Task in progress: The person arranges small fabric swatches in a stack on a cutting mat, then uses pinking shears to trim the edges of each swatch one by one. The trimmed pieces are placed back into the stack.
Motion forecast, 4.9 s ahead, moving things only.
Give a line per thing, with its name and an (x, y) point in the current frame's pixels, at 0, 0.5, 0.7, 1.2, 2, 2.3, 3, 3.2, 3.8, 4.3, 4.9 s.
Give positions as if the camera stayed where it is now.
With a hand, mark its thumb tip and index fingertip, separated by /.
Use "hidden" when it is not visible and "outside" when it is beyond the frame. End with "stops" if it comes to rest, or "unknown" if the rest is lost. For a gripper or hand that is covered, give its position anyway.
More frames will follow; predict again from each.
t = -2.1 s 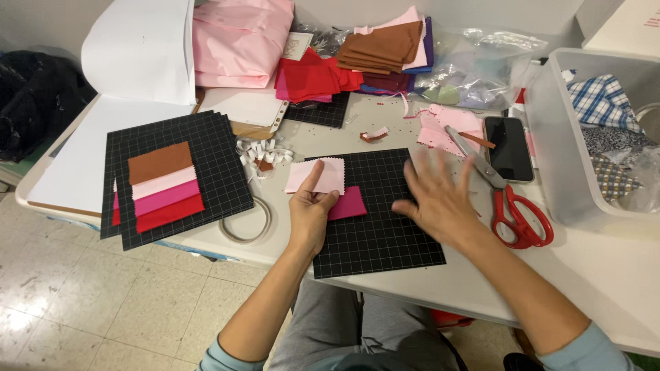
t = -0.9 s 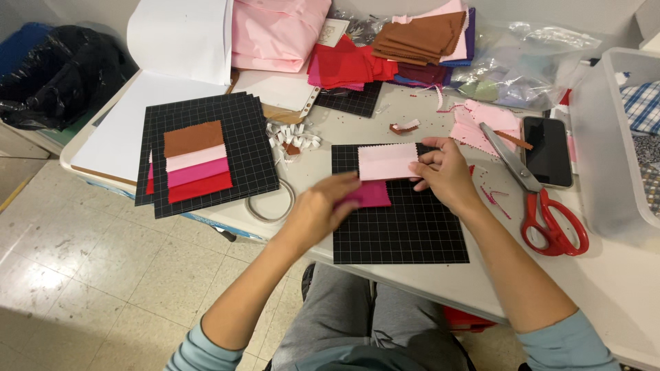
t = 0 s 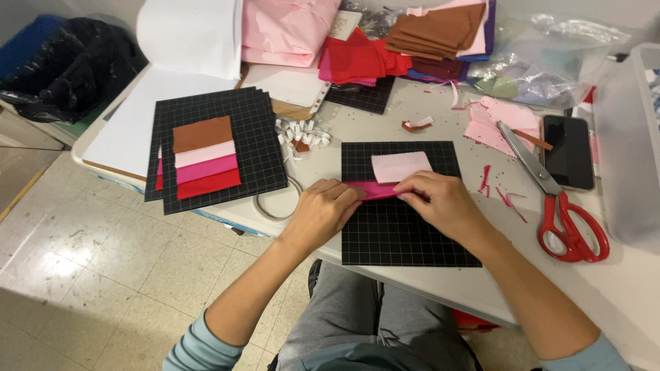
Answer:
light pink fabric swatch: (401, 167) (401, 167) (401, 167) (401, 167) (401, 167) (401, 167) (407, 176) (399, 174) (389, 163) (388, 185) (388, 185)
magenta fabric swatch: (374, 191) (401, 229) (400, 225) (400, 217) (398, 211) stops
left hand: (359, 200)/(357, 200) (383, 246)/(385, 241) (382, 236)/(384, 224) (367, 222)/(379, 226) (357, 216)/(373, 220) (358, 214)/(373, 219) (382, 226)/(400, 222) (385, 232)/(397, 228) (376, 231)/(377, 215) (371, 229)/(365, 218) (377, 230)/(376, 213)
right hand: (399, 196)/(396, 194) (427, 244)/(425, 243) (429, 230)/(424, 226) (422, 230)/(420, 230) (422, 228)/(414, 225) (422, 227)/(415, 224) (430, 194)/(419, 181) (426, 192)/(415, 182) (408, 185)/(409, 187) (396, 203)/(400, 208) (394, 207)/(398, 210)

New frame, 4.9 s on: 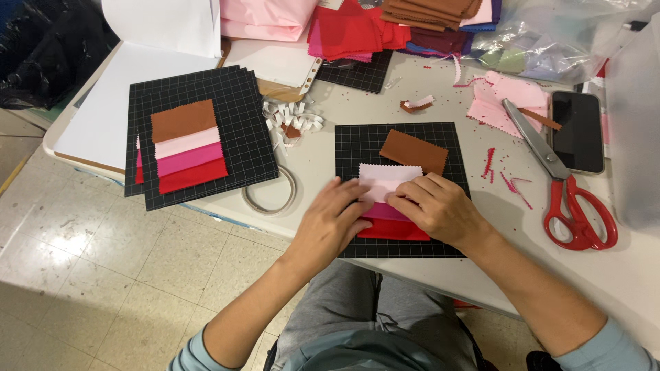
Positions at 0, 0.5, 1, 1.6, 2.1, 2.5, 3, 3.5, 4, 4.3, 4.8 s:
brown fabric swatch: (414, 153) (414, 153) (414, 153) (414, 153) (411, 149) (387, 165) (393, 168) stops
left hand: (375, 223)/(373, 204) (375, 223)/(379, 204) (379, 224)/(389, 207) (375, 219)/(390, 206) (373, 220)/(385, 207) (372, 221)/(382, 206) (372, 219)/(382, 206) (370, 217)/(381, 204) (361, 217)/(382, 203) (362, 217)/(382, 203) (356, 221)/(382, 201)
right hand: (393, 198)/(397, 201) (427, 201)/(427, 192) (434, 201)/(431, 206) (460, 187)/(441, 180) (432, 161)/(434, 163) (417, 168)/(407, 164) (418, 166)/(415, 157) (413, 172)/(413, 158) (420, 163)/(424, 145) (422, 167)/(424, 146) (497, 152)/(522, 111)

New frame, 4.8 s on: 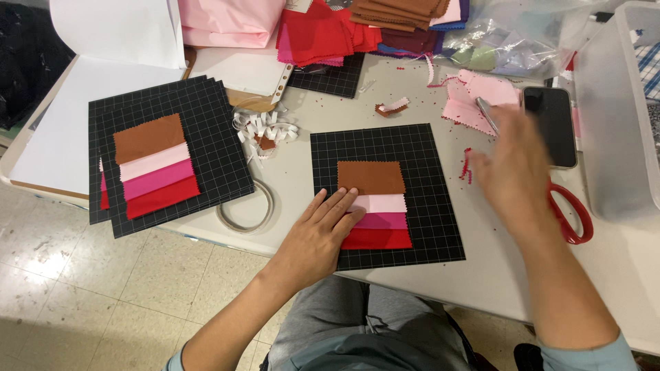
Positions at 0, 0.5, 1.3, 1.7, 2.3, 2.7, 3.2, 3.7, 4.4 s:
left hand: (336, 233)/(361, 212) (373, 221)/(376, 197) (391, 222)/(396, 192) (353, 205)/(356, 189) (346, 207)/(344, 180) (346, 207)/(345, 179) (353, 199)/(354, 196) (353, 197)/(352, 178) (352, 200)/(353, 186)
right hand: (472, 153)/(493, 112) (397, 213)/(392, 203) (409, 203)/(398, 192) (408, 206)/(405, 192) (406, 202)/(411, 185) (404, 202)/(405, 181) (402, 201)/(400, 200) (400, 197)/(398, 184) (403, 197)/(399, 191)

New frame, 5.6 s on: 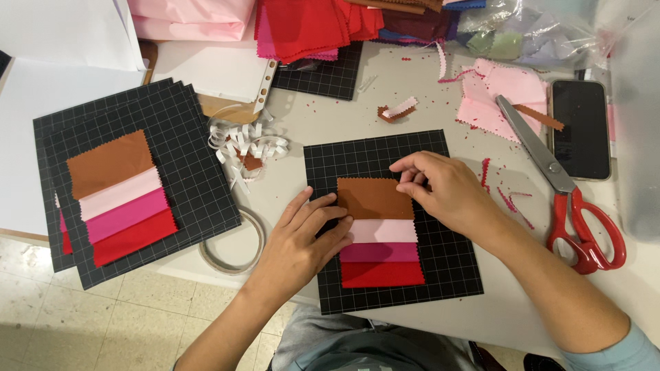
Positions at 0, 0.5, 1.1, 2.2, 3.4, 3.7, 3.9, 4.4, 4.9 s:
left hand: (350, 236)/(351, 223) (350, 235)/(348, 226) (348, 234)/(346, 225) (344, 252)/(347, 218) (344, 222)/(354, 221) (348, 218)/(354, 219) (348, 225)/(350, 228) stops
right hand: (401, 187)/(397, 170) (402, 184)/(397, 165) (409, 230)/(405, 221) (417, 244)/(412, 218) (412, 222)/(400, 218) (413, 210)/(404, 214) (413, 211)/(407, 217) (414, 217)/(404, 223) (415, 217)/(405, 224)

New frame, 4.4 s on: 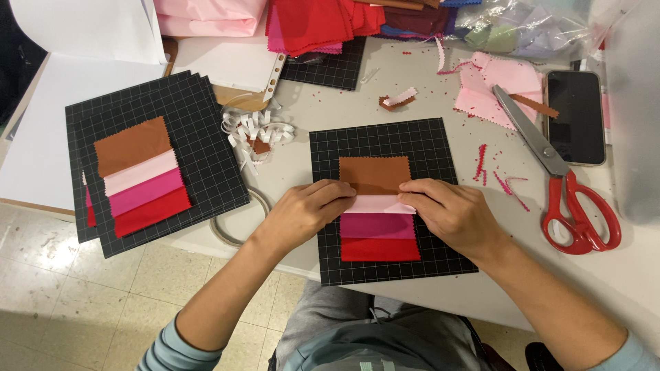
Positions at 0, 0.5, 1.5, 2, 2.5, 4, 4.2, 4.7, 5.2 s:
left hand: (348, 202)/(350, 203) (347, 202)/(349, 202) (342, 205)/(351, 192) (350, 229)/(350, 210) (347, 245)/(347, 226) (339, 229)/(345, 236) (344, 234)/(341, 233) (350, 266)/(347, 252) (349, 255)/(354, 250)
right hand: (411, 193)/(402, 199) (412, 194)/(402, 200) (422, 197)/(405, 188) (415, 217)/(411, 195) (393, 265)/(393, 253) (387, 256)/(391, 256) (416, 247)/(413, 242) (414, 268)/(418, 251) (407, 258)/(407, 251)

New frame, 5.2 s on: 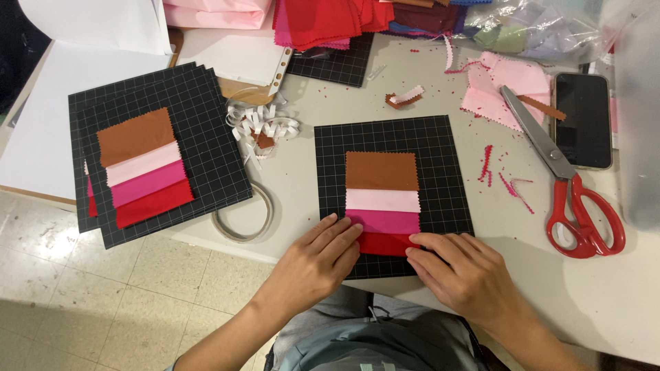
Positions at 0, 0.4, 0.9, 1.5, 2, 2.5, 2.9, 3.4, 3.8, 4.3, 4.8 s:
left hand: (352, 251)/(358, 246) (351, 255)/(358, 250) (353, 258)/(358, 254) (349, 256)/(356, 253) (350, 256)/(354, 253) (361, 265)/(359, 251) (354, 217)/(325, 177) (360, 218)/(339, 177) (361, 217)/(340, 175) (329, 202)/(333, 176) (334, 200)/(336, 178)
right hand: (410, 256)/(410, 249) (409, 252)/(410, 248) (410, 249)/(410, 246) (409, 248)/(407, 244) (406, 246)/(406, 246) (404, 259)/(410, 244) (434, 188)/(429, 159) (437, 188)/(438, 153) (435, 190)/(435, 155) (468, 170)/(467, 145) (448, 179)/(442, 162)

